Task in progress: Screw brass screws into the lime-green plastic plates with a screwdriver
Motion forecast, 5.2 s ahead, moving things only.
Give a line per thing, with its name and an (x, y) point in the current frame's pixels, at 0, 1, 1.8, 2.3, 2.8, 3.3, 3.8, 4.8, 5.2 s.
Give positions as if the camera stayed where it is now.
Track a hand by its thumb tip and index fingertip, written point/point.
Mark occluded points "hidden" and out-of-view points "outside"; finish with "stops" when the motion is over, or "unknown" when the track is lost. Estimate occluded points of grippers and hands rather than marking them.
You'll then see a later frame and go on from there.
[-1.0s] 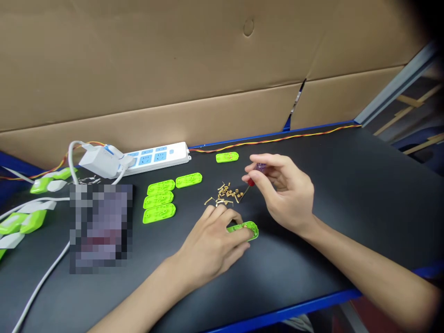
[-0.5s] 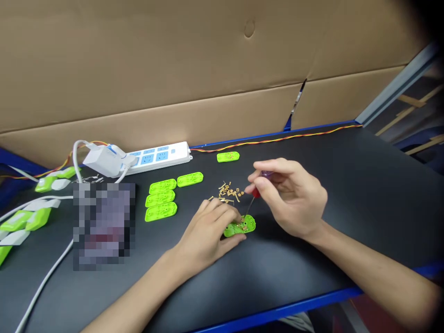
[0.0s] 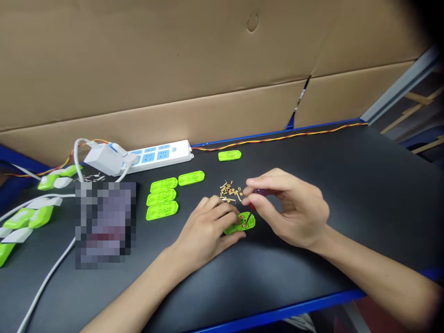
purple and red screwdriver: (255, 198) (255, 200) (271, 158) (270, 158) (267, 156) (268, 154) (265, 163) (251, 181) (253, 179)
lime-green plastic plate: (240, 223) (239, 222) (229, 168) (231, 159) stops
lime-green plastic plate: (191, 178) (191, 178) (191, 178) (191, 178) (191, 178) (219, 205) (239, 231) stops
left hand: (244, 233)/(237, 225) (242, 229)/(236, 226) (232, 174)/(227, 167) (233, 164)/(227, 152) (190, 176)/(189, 166) (217, 210)/(212, 195) (230, 206)/(222, 195) (233, 204)/(230, 201) (228, 202)/(225, 201)
right hand: (251, 202)/(246, 187) (248, 202)/(247, 188) (268, 156)/(265, 144) (269, 153)/(263, 144) (265, 154)/(261, 141) (264, 155)/(260, 140) (261, 161)/(261, 141) (248, 180)/(246, 161) (251, 179)/(248, 163)

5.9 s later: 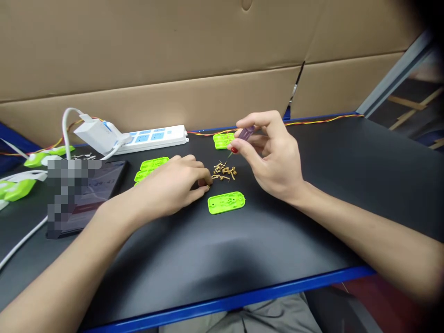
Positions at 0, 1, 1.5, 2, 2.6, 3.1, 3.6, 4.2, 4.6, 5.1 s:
purple and red screwdriver: (239, 142) (244, 140) (240, 145) (238, 147) (228, 144) (228, 143) (231, 144) stops
small brass terminal with screw: hidden (213, 183) (214, 183) (214, 183) (224, 186) stops
left hand: (207, 187)/(207, 188) (212, 186)/(212, 187) (214, 186)/(212, 187) (215, 186)/(214, 187) (222, 189)/(217, 193) (223, 187)/(221, 192) (223, 187)/(221, 192) (223, 186)/(218, 188) (202, 170)/(206, 168) (206, 171)/(206, 171)
right hand: (236, 142)/(238, 128) (239, 144)/(245, 123) (236, 149)/(240, 128) (236, 151)/(234, 131) (222, 146)/(211, 122) (231, 141)/(213, 112) (224, 149)/(213, 123) (229, 149)/(208, 120) (231, 150)/(212, 122) (230, 151)/(211, 128)

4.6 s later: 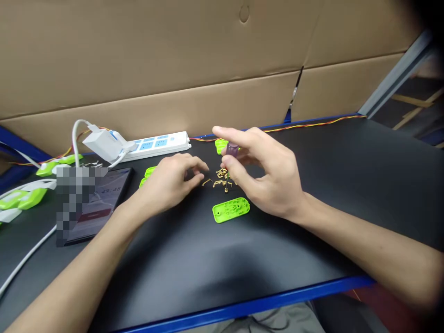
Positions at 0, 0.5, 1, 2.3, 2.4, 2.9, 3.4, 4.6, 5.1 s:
left hand: (205, 176)/(208, 173) (209, 176)/(208, 176) (214, 178)/(219, 179) (213, 190)/(212, 191) (214, 191)/(210, 193) (221, 191)/(222, 190) (226, 191)/(226, 190) (225, 190)/(223, 193) (225, 190)/(223, 194)
right hand: (232, 158)/(213, 132) (231, 159)/(213, 138) (232, 159)/(216, 137) (234, 157)/(214, 133) (234, 157)/(214, 130) (232, 159)/(213, 130) (232, 160)/(213, 130) (225, 154)/(208, 133) (227, 155)/(206, 121)

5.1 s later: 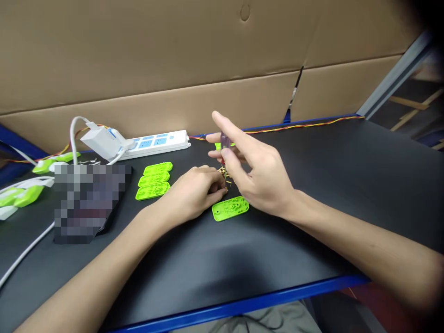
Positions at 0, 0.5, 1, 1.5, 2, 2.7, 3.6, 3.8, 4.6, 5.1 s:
purple and red screwdriver: (225, 149) (224, 150) (228, 153) (226, 152) (227, 151) (232, 149) (256, 143) (257, 148) (256, 155) (255, 155)
small brass terminal with screw: (227, 188) (227, 188) (228, 188) (228, 188) (227, 189) (227, 187) hidden hidden hidden (230, 199)
left hand: (224, 189)/(222, 193) (224, 190)/(223, 193) (225, 189)/(222, 193) (225, 189)/(223, 192) (225, 190)/(223, 193) (224, 186)/(221, 189) (235, 203)/(235, 205) (236, 204)/(235, 206) (236, 202)/(232, 208) (224, 200)/(227, 199)
right hand: (226, 153)/(206, 119) (223, 154)/(207, 126) (217, 159)/(210, 134) (227, 152)/(209, 127) (220, 158)/(213, 135) (224, 153)/(219, 130) (245, 145)/(251, 117) (247, 148)/(251, 120) (244, 155)/(245, 133) (241, 159)/(243, 136)

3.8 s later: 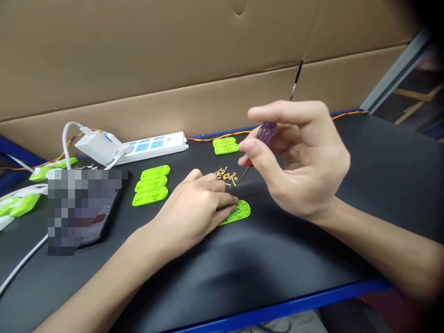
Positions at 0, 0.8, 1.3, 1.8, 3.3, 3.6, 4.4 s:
purple and red screwdriver: (258, 147) (257, 155) (256, 155) (250, 161) (251, 144) (247, 147) (243, 151)
left hand: (238, 206)/(236, 209) (238, 204)/(234, 211) (225, 202)/(228, 202) (229, 219)/(230, 203) (229, 224)/(223, 207) (226, 203)/(217, 191) (220, 186)/(219, 184)
right hand: (246, 148)/(250, 117) (244, 156)/(244, 131) (241, 160)/(243, 135) (237, 169)/(237, 144) (243, 146)/(248, 129) (239, 151)/(243, 138) (233, 158)/(236, 143)

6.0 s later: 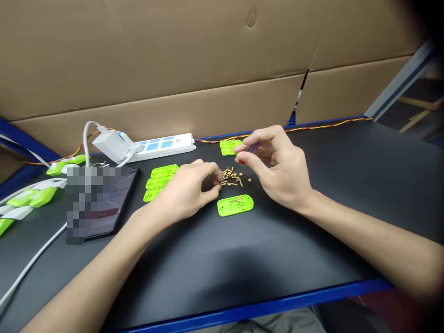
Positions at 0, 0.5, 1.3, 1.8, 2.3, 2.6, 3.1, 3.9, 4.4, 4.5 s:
purple and red screwdriver: (248, 154) (253, 152) (255, 155) (256, 157) stops
left hand: (220, 186)/(221, 184) (222, 187)/(223, 187) (223, 191)/(225, 189) (222, 191)/(224, 193) (221, 189)/(224, 188) (225, 190)/(226, 191) (224, 191)/(224, 187) (228, 191)/(227, 192) stops
right hand: (241, 157)/(244, 146) (247, 154)/(255, 141) (250, 155)/(259, 141) (250, 156)/(257, 143) (248, 156)/(257, 143) (249, 156)/(256, 144) stops

